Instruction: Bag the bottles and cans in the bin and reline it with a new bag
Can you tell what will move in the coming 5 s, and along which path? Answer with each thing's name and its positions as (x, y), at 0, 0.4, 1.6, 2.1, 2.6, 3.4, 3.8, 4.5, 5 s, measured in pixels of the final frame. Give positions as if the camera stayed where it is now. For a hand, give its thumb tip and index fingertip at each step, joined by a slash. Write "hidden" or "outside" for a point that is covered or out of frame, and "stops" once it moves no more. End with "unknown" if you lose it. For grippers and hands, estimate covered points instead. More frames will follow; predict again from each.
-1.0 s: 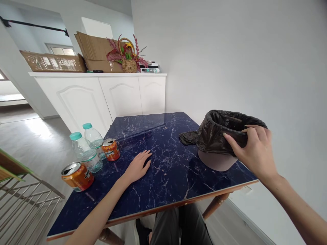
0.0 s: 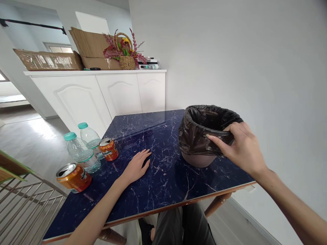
mauve plastic waste bin: (203, 140) (181, 141) (159, 144) (158, 142) (158, 140) (159, 146) stops
black bin liner: (205, 131) (181, 134) (159, 137) (159, 134) (161, 133) (159, 139) stops
clear bottle with teal cap: (90, 140) (90, 140) (90, 140) (90, 140) (90, 140) (90, 140) (90, 140) (90, 139) (113, 132)
left hand: (150, 161)/(153, 154) (148, 156)/(149, 150) (131, 143)/(141, 144) (131, 146)/(131, 143) (136, 146)/(133, 143) (129, 149)/(134, 148) (91, 132)/(90, 131) (98, 125)/(86, 123) unknown
right hand: (209, 137)/(222, 139) (186, 143)/(202, 145) (166, 143)/(182, 139) (169, 138)/(184, 136) (173, 140)/(175, 130) (190, 161)/(188, 163) (189, 163)/(187, 165) stops

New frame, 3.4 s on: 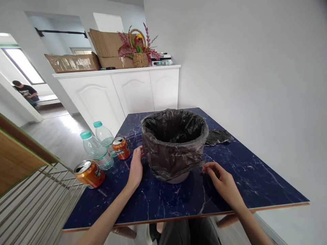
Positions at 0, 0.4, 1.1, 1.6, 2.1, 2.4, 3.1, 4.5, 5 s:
clear bottle with teal cap: (105, 137) (105, 137) (103, 136) (124, 132) (160, 124) (159, 132) (156, 138) stops
clear bottle with teal cap: (98, 152) (98, 152) (98, 152) (98, 152) (98, 152) (98, 152) (98, 152) (143, 99) (177, 135)
left hand: (140, 149)/(145, 148) (102, 131)/(102, 130) (110, 123)/(99, 121) unknown

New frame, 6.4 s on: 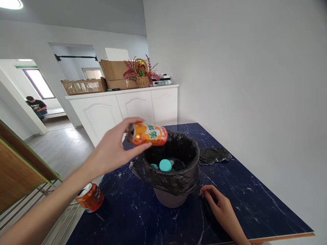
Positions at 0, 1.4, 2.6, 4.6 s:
black bin liner: (169, 167) (169, 167) (168, 165) (47, 232)
orange soda can: (148, 134) (163, 154) (163, 154) hidden
orange soda can: (90, 197) (90, 165) (176, 154) hidden
left hand: (149, 144)/(143, 123) (90, 162)/(82, 156) (143, 149)/(147, 155) unknown
right hand: (204, 190)/(201, 194) (204, 190)/(201, 194) (206, 170)/(194, 174) (131, 158)/(131, 171)

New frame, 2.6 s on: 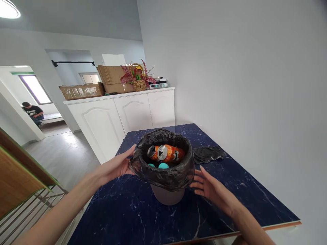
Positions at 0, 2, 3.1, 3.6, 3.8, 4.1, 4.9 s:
black bin liner: (163, 165) (54, 223) (115, 203) (134, 235) (137, 237) outside (145, 237)
right hand: (199, 168)/(189, 173) (127, 156)/(127, 168) (179, 176)/(179, 193) (210, 216)/(201, 194) (213, 226)/(197, 197) (221, 221)/outside (180, 238)/outside

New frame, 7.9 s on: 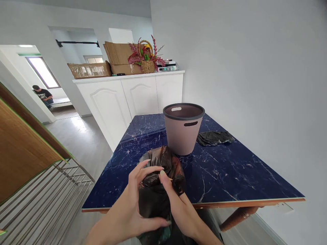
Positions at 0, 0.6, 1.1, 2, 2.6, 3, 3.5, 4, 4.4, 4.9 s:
black bin liner: (159, 187) (160, 189) (163, 187) (163, 189) (163, 190) (162, 190) (158, 189) (192, 199) (256, 177) (237, 158)
left hand: (165, 221)/(150, 165) (149, 191)/(151, 199) (153, 180)/(161, 188) (148, 165)/(152, 176) (144, 170)/(145, 186) (139, 171)/(142, 180) (137, 178)/(142, 186) (130, 166)/(137, 173) (143, 162)/(147, 171) (143, 164)/(147, 173)
right hand: (161, 173)/(151, 172) (163, 192)/(160, 212) (179, 184)/(157, 174) (178, 190)/(166, 189) (189, 191)/(187, 196) (193, 196)/(192, 200) (168, 188)/(163, 187) (221, 197)/(214, 191) (284, 176)/(281, 168) (253, 162)/(254, 161)

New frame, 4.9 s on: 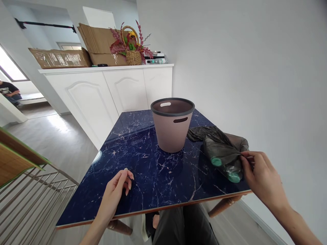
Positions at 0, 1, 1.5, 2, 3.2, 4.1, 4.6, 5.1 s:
black bin liner: (226, 155) (232, 154) stops
spare black trash bag: (200, 133) (200, 133) (200, 133) (198, 134) (170, 167) (159, 188) (169, 187) (140, 179)
left hand: (128, 169)/(133, 178) (130, 172)/(134, 180) (129, 172)/(134, 181) (130, 173)/(134, 183) (145, 180)/(143, 175) (118, 171)/(116, 170) (112, 173)/(111, 173) (90, 175)/(88, 174)
right hand: (241, 158)/(241, 157) (196, 162)/(192, 156) (191, 152)/(193, 147) (187, 146)/(188, 144) (167, 199)/(158, 185) unknown

